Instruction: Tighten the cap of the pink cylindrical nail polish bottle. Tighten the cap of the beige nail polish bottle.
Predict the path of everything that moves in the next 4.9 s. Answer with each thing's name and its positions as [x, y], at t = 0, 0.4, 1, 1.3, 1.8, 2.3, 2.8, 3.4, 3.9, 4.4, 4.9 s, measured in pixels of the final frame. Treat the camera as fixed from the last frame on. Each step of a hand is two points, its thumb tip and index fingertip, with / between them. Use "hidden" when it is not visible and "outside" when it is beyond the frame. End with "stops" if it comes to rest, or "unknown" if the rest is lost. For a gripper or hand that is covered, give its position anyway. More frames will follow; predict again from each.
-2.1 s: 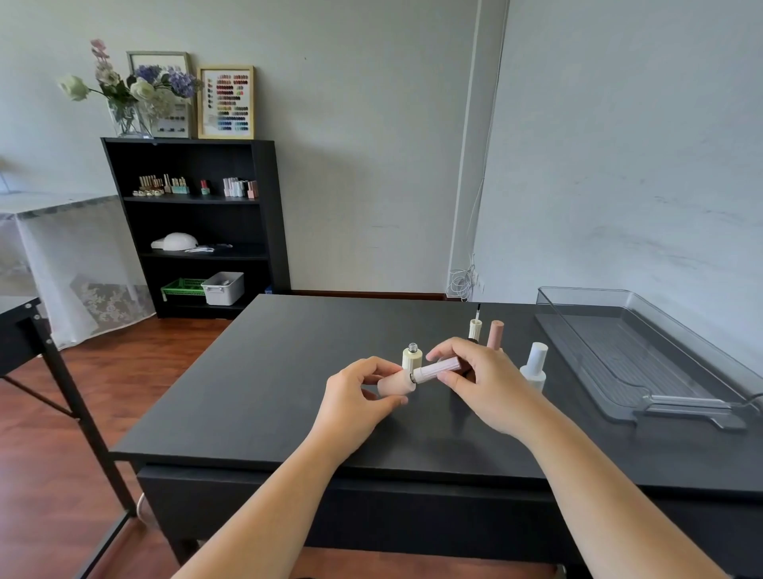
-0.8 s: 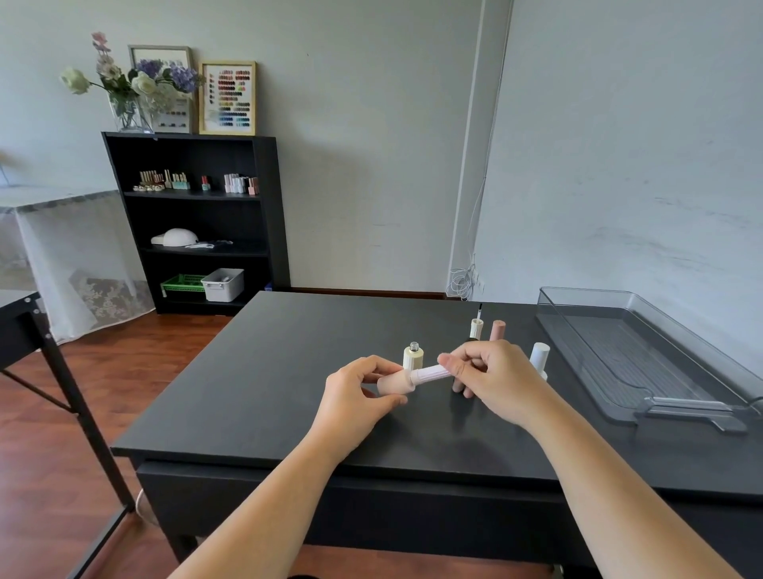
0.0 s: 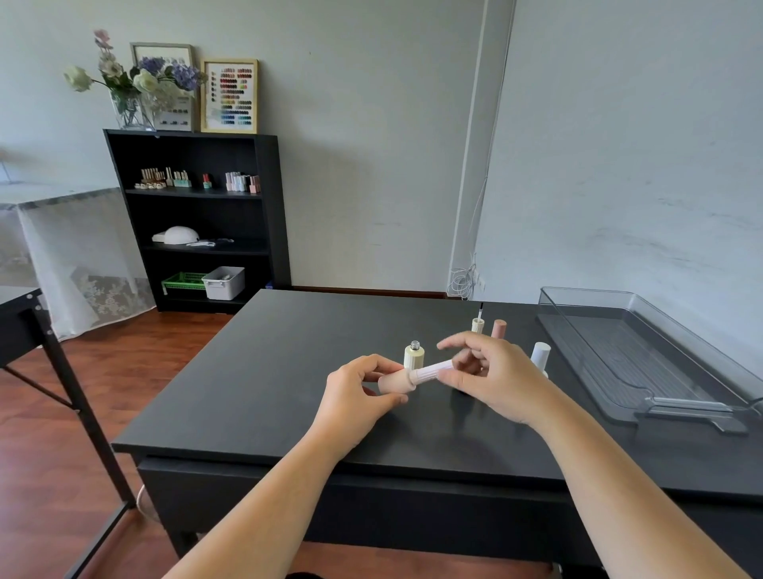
pale pink cylindrical nail polish bottle: [407, 380] [407, 380] [408, 382] [400, 365] [378, 337] stops
beige nail polish bottle: [414, 357] [414, 357] [414, 357] [414, 357] [414, 357] [414, 357] [415, 356] [420, 329] [416, 370] [410, 380] [412, 383]
beige nail polish brush cap: [478, 326] [478, 326] [478, 326] [478, 326] [478, 326] [478, 326] [479, 323] [502, 285] [501, 327] [492, 361] [475, 367]
left hand: [406, 396]/[404, 373] [406, 396]/[406, 373] [407, 398]/[407, 374] [405, 384]/[404, 361] [386, 348]/[379, 341] [388, 342]/[372, 318] [428, 355]/[412, 334] [435, 334]/[421, 327] [436, 375]/[427, 360] [432, 391]/[427, 370] [435, 395]/[430, 373]
right hand: [438, 368]/[438, 361] [436, 374]/[436, 371] [438, 359]/[432, 370] [435, 340]/[432, 338] [501, 297]/[495, 294] [485, 333]/[477, 321] [473, 337]/[466, 332] [490, 294]/[485, 294] [470, 329]/[461, 329] [481, 359]/[478, 356] [466, 367]/[465, 364]

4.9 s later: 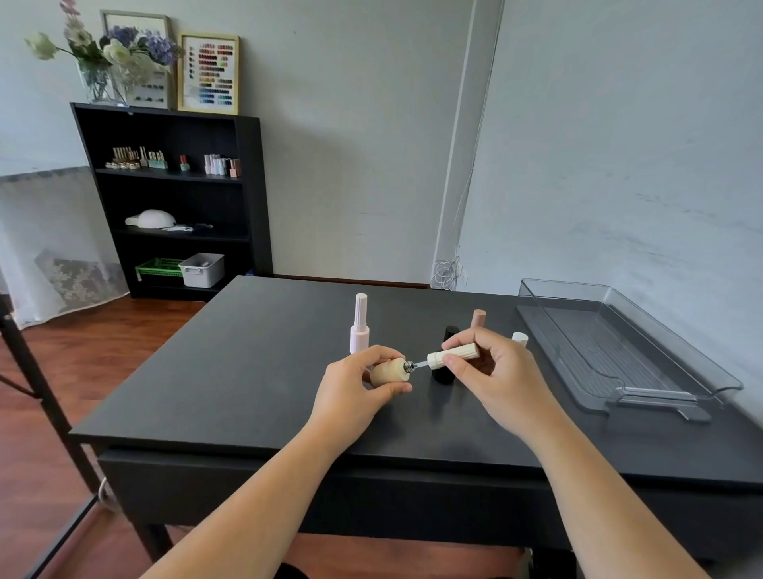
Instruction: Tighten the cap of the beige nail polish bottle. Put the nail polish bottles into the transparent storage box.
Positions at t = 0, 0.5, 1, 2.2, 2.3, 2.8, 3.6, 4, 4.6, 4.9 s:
beige nail polish bottle: [389, 372] [388, 376] [389, 377] [386, 376] [387, 377] [387, 377] [475, 360] [594, 347] [631, 293] [617, 291]
beige nail polish brush cap: [451, 356] [427, 365] [425, 365] [424, 366] [422, 366] [425, 366] [501, 332] [621, 314] [649, 266] [627, 272]
white nail polish bottle: [519, 341] [519, 341] [519, 341] [519, 341] [519, 341] [519, 341] [519, 341] [517, 365] [570, 289] [584, 279]
left hand: [412, 385]/[408, 362] [411, 389]/[410, 363] [412, 390]/[409, 365] [410, 388]/[407, 365] [409, 389]/[407, 365] [410, 390]/[408, 368] [469, 387]/[452, 324] [527, 347]/[531, 322] [571, 273]/[565, 268] [585, 266]/[581, 261]
right hand: [444, 356]/[443, 353] [432, 356]/[424, 359] [433, 355]/[435, 369] [428, 345]/[438, 373] [427, 358]/[429, 360] [429, 366]/[423, 363] [501, 309]/[500, 321] [611, 291]/[608, 303] [644, 244]/[641, 256] [624, 254]/[621, 262]

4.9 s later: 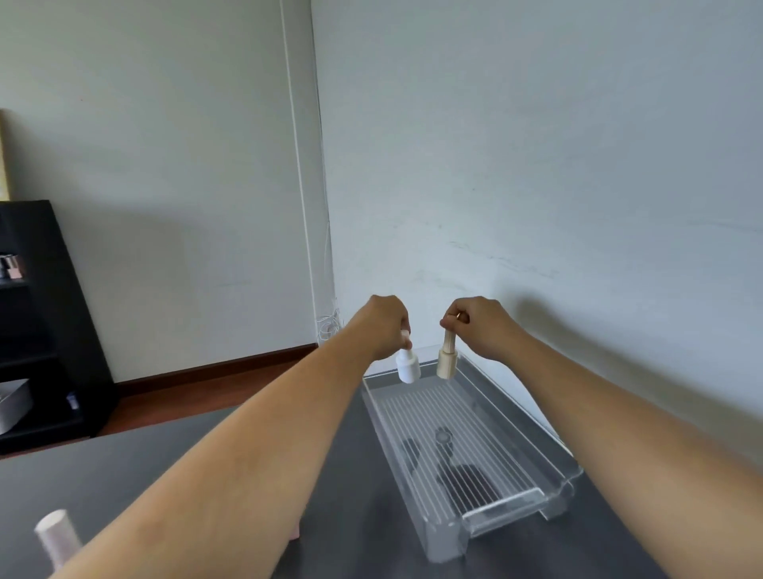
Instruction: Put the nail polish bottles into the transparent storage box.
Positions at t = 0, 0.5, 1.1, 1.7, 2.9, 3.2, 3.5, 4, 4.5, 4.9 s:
white nail polish bottle: [408, 362] [423, 368] stops
black nail polish bottle: [218, 577] [218, 577] [218, 577] [218, 577] [385, 367] [393, 380] [394, 377] stops
square coral pink nail polish bottle: [294, 531] [294, 531] [294, 531] [294, 531] [410, 370] [412, 377] [413, 375] [415, 371] stops
left hand: [409, 342]/[406, 335] [425, 349]/[419, 342] [397, 334]/[394, 320] [252, 476]/[240, 470] [388, 346]/[384, 339] [396, 359]/[393, 352] [398, 358]/[394, 350] [401, 354]/[397, 346] [378, 352]/[369, 335] [228, 431]/[212, 383]
right hand: [444, 318]/[444, 326] [443, 332]/[444, 337] [437, 323]/[438, 320] [259, 475]/[267, 460] [412, 343]/[406, 347] [410, 350]/[405, 354] [412, 348]/[407, 352] [413, 338]/[407, 344] [405, 345]/[402, 333] [370, 423]/[374, 396]

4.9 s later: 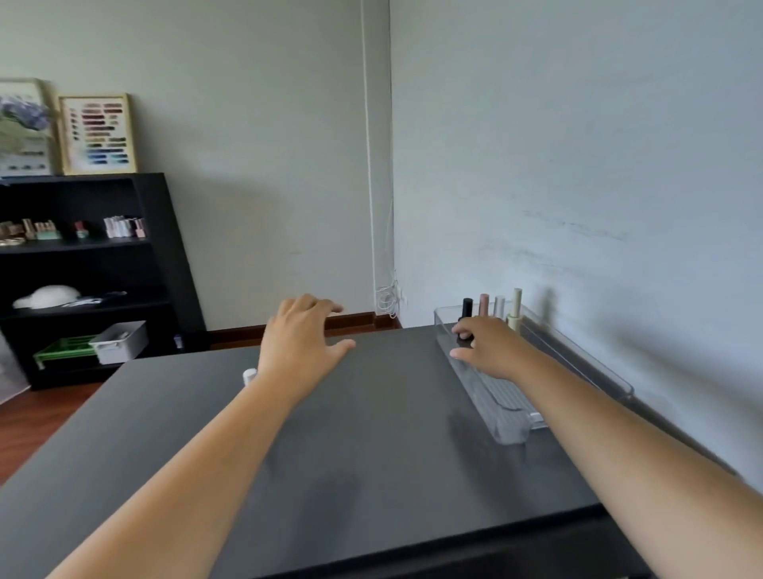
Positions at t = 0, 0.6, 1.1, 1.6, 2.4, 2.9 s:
pale pink cylindrical nail polish bottle: [250, 378] [255, 401] [360, 332] [450, 307] [453, 319] [453, 320]
left hand: [353, 335]/[339, 302] [273, 412]/[254, 393] [374, 342]/[364, 337] [458, 315]/[444, 310] [455, 325]/[446, 312] [458, 323]/[441, 300]
right hand: [449, 349]/[451, 332] [463, 369]/[459, 347] [468, 349]/[472, 348] [476, 361]/[475, 338] [477, 364]/[478, 344] [477, 364]/[478, 344]

